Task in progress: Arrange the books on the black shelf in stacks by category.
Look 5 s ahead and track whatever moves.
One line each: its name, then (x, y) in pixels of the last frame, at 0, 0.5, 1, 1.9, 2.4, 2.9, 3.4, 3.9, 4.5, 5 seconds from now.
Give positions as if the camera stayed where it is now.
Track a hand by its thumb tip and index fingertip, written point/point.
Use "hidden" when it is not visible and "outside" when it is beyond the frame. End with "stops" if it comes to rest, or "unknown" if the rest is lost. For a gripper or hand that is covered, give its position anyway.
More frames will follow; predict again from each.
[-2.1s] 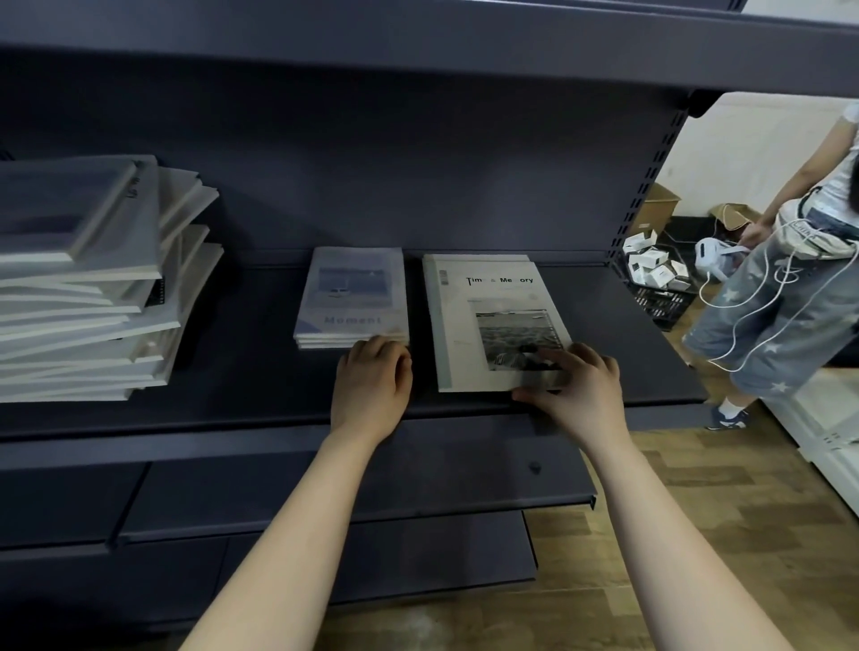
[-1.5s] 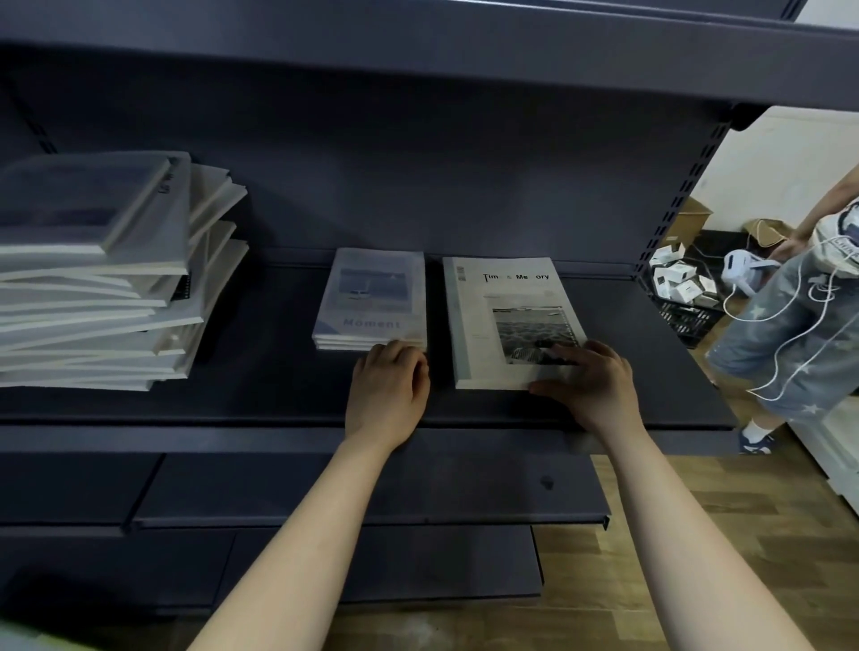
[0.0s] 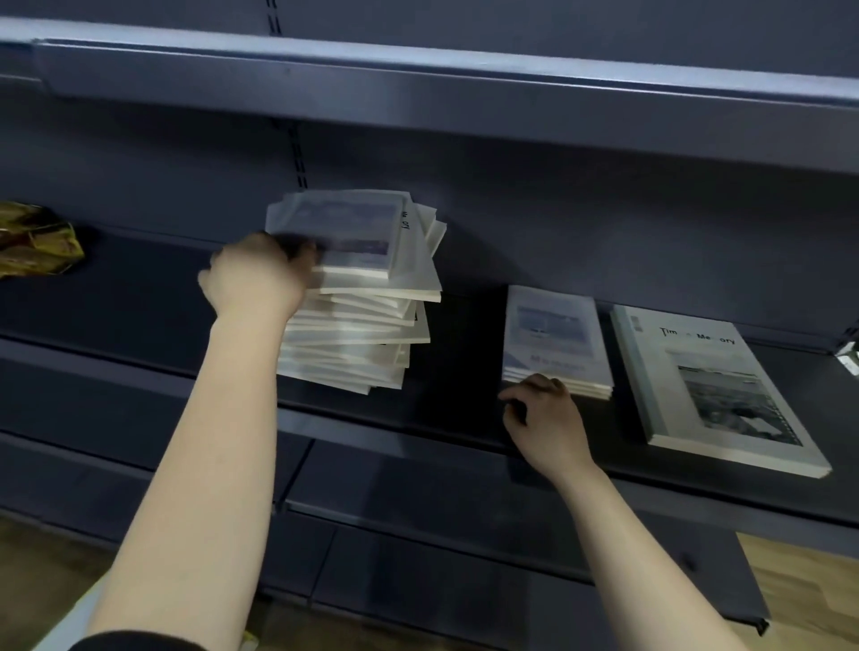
small purple sunset notebook: (342, 231) (376, 226) (533, 312) (557, 343) (553, 329) stops
large white notebook with photo collage: (403, 255) (403, 255) (403, 255) (403, 255) (403, 255) (403, 255) (403, 255) (360, 240) (410, 247) (615, 282)
left hand: (303, 239)/(271, 265) (326, 221)/(325, 219) (497, 336)/(486, 327) (485, 385)/(486, 370) (488, 383)/(490, 366) (490, 386)/(496, 374) (435, 266)/(435, 257) (331, 245)/(271, 254) (374, 238)/(362, 230) (558, 312)/(545, 298)
right hand: (511, 404)/(501, 397) (521, 406)/(509, 396) (587, 354)/(587, 351) (565, 399)/(584, 370) (561, 374)/(580, 353) (566, 379)/(580, 361) (533, 408)/(534, 400) (498, 405)/(498, 402) (512, 404)/(510, 393) (666, 380)/(656, 380)

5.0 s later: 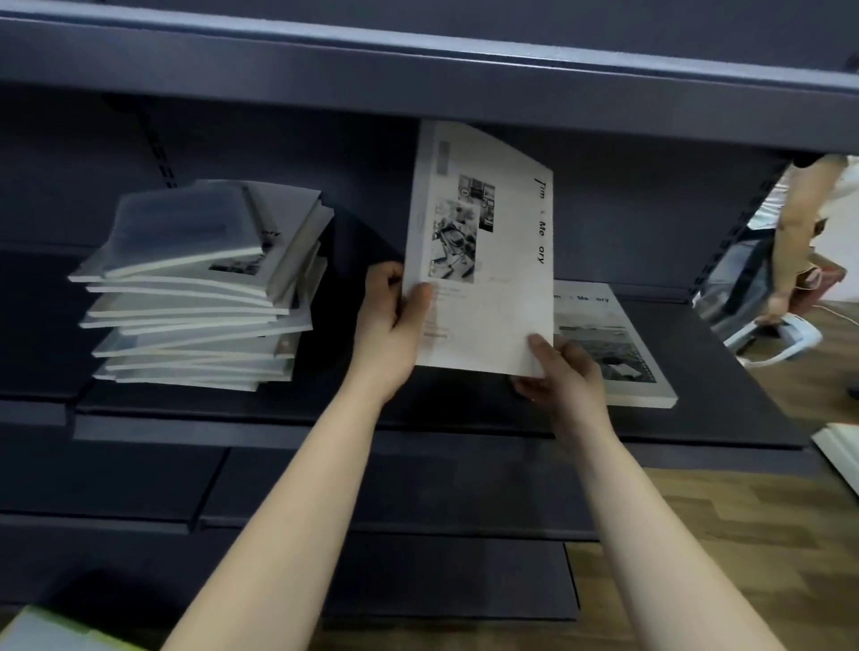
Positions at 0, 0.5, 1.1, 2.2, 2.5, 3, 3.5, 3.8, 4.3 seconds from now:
large white notebook with photo collage: (483, 252) (582, 298) (586, 348) (580, 337) stops
left hand: (424, 285)/(412, 273) (509, 343)/(505, 344) (503, 382)/(499, 380) (505, 383)/(500, 385) (503, 387)/(501, 387) (457, 346)/(462, 340) (253, 249)/(266, 240) (141, 237)/(155, 236) (176, 231)/(129, 227)
right hand: (533, 339)/(529, 341) (651, 366)/(673, 364) (654, 392)/(672, 382) (594, 398)/(613, 367) (598, 396)/(616, 368) (554, 393)/(546, 382) (445, 382)/(439, 374) (413, 381)/(406, 377) (409, 385)/(402, 379)

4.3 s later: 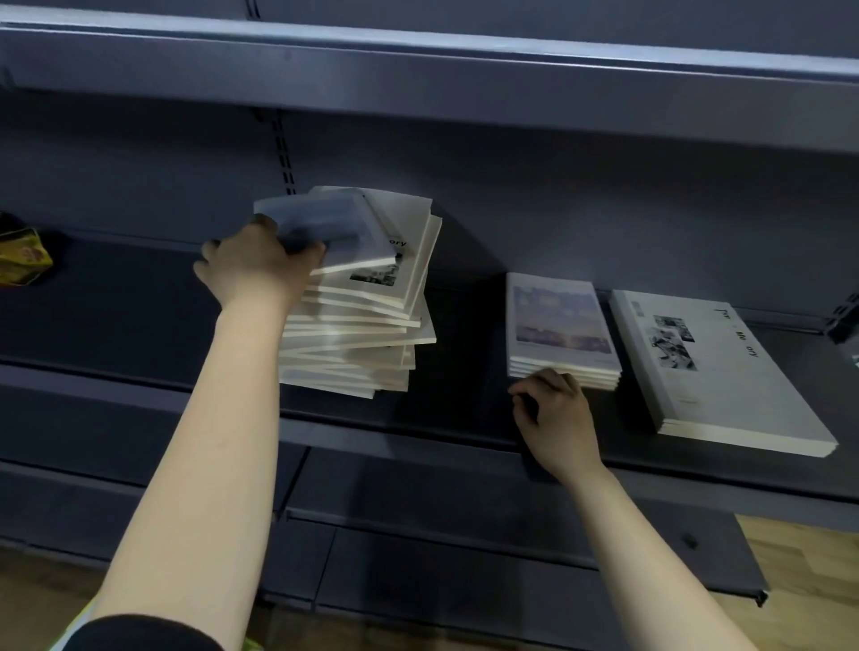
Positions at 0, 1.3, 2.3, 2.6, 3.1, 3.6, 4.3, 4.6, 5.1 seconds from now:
small blue watercolor notebook: (326, 232) (586, 346) (561, 314) stops
large Time & Memory notebook with beige spine: (392, 242) (392, 242) (392, 242) (392, 242) (392, 242) (392, 242) (345, 243) (372, 248) (520, 267)
left hand: (319, 239)/(273, 233) (504, 365)/(508, 359) (490, 373)/(489, 362) (489, 372)/(489, 360) (490, 378)/(493, 364) (441, 280)/(445, 273) (310, 259)/(255, 272) (298, 234)/(290, 244) (445, 290)/(444, 280)
right hand: (521, 404)/(514, 397) (637, 367)/(630, 375) (572, 361)/(584, 333) (571, 363)/(583, 338) (595, 381)/(596, 362) (526, 401)/(522, 398) (527, 404)/(525, 404) (527, 404)/(522, 402) (617, 345)/(583, 355)

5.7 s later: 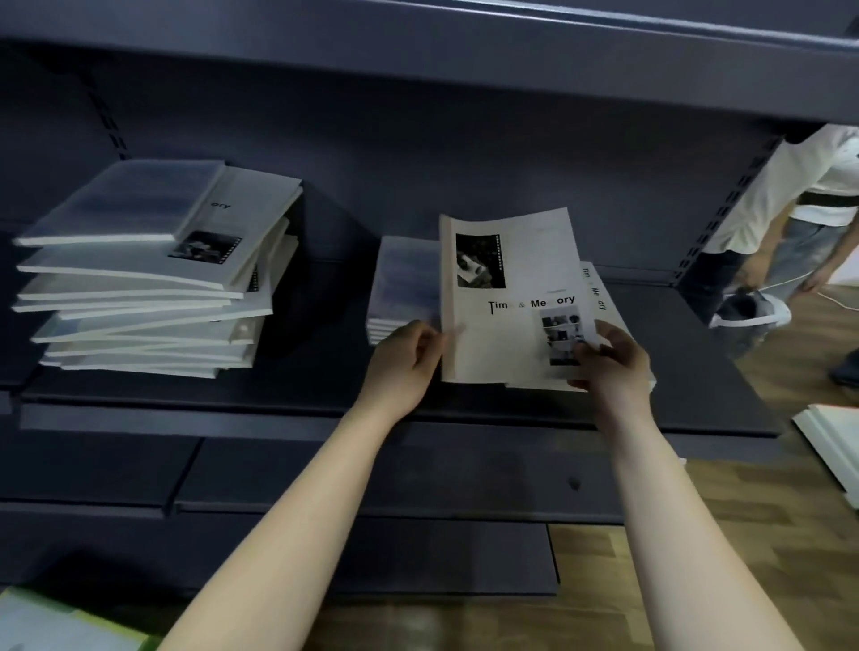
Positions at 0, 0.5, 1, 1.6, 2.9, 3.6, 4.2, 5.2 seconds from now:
large Time & Memory notebook with beige spine: (517, 301) (566, 317) stops
small blue One Day notebook: (127, 201) (127, 201) (127, 201) (127, 201) (127, 201) (127, 201) (120, 169) (421, 286)
left hand: (443, 333)/(440, 341) (452, 353)/(448, 356) (451, 356)/(448, 357) (446, 356)/(445, 359) (276, 258)/(284, 251) (72, 213)/(82, 219) (52, 165)/(51, 173) (354, 316)/(356, 307)
right hand: (582, 346)/(585, 323) (643, 354)/(632, 336) (601, 351)/(608, 348) (568, 377)/(604, 334) (443, 363)/(432, 349) (346, 357)/(343, 350) (350, 364)/(342, 354) (470, 321)/(462, 314)

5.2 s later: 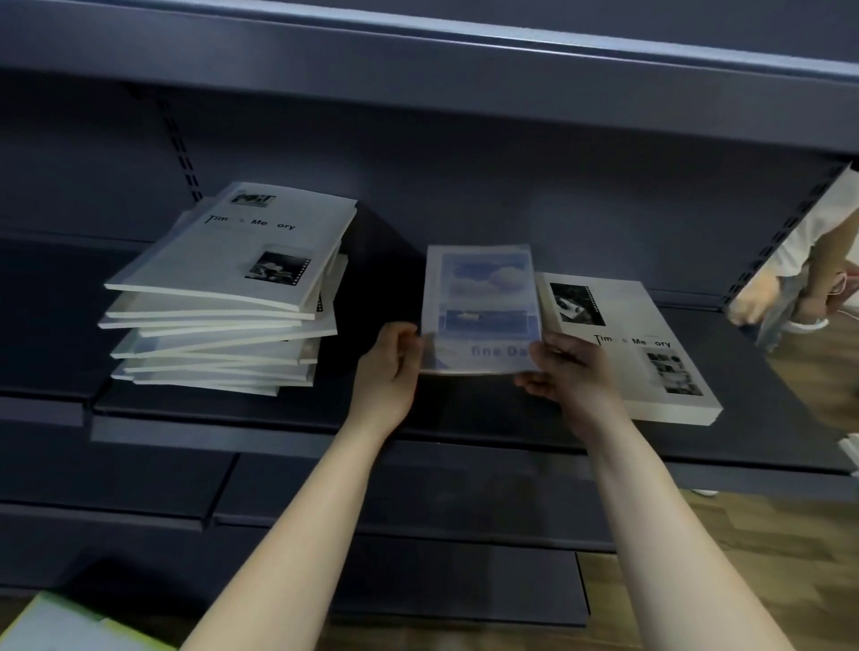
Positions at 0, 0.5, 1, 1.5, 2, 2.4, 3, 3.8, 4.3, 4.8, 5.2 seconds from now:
large Time & Memory notebook with blue spine: (244, 242) (244, 242) (244, 242) (244, 242) (244, 242) (244, 242) (244, 242) (282, 224) (453, 265) (602, 326) (627, 346)
left hand: (417, 338)/(416, 329) (406, 362)/(402, 345) (405, 363)/(403, 346) (407, 362)/(404, 347) (406, 364)/(406, 344) (379, 311)/(395, 288) (177, 245)/(168, 261) (192, 229)/(187, 224) (378, 309)/(372, 303) (498, 368)/(500, 370) (520, 387)/(521, 385)
right hand: (533, 345)/(526, 339) (503, 371)/(515, 340) (491, 349)/(507, 337) (491, 345)/(502, 327) (491, 351)/(502, 325) (471, 378)/(467, 374) (406, 385)/(404, 382) (402, 370)/(400, 368) (505, 344)/(503, 334) (672, 373)/(665, 365) (696, 382)/(699, 398)

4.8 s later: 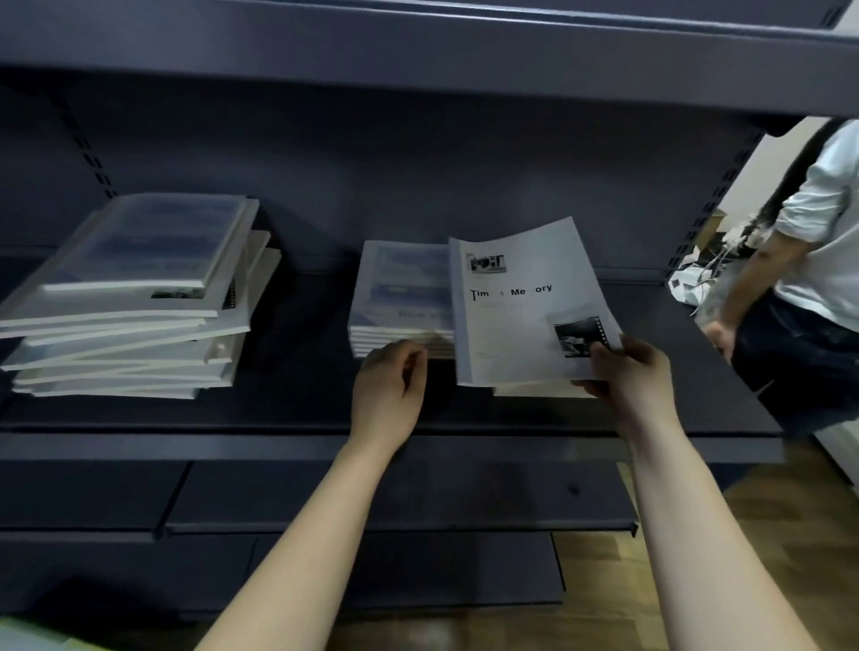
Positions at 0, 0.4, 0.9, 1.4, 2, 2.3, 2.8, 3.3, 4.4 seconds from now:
large Time & Memory notebook with blue spine: (530, 306) (558, 325) (552, 325) (552, 315) stops
small blue One Day notebook: (152, 240) (152, 240) (152, 240) (152, 240) (152, 240) (152, 240) (152, 240) (144, 232) (398, 306)
left hand: (422, 355)/(427, 357) (449, 374)/(452, 371) (447, 376)/(448, 375) (448, 376)/(450, 374) (437, 369)/(441, 364) (348, 324)/(353, 316) (130, 270)/(136, 269) (145, 255)/(85, 255) (332, 325)/(338, 323)
right hand: (595, 349)/(587, 341) (620, 357)/(624, 372) (571, 388)/(590, 362) (569, 380)/(585, 346) (559, 382)/(555, 358) (485, 372)/(472, 363) (382, 389)/(371, 381) (369, 395)/(358, 388) (445, 344)/(440, 329)

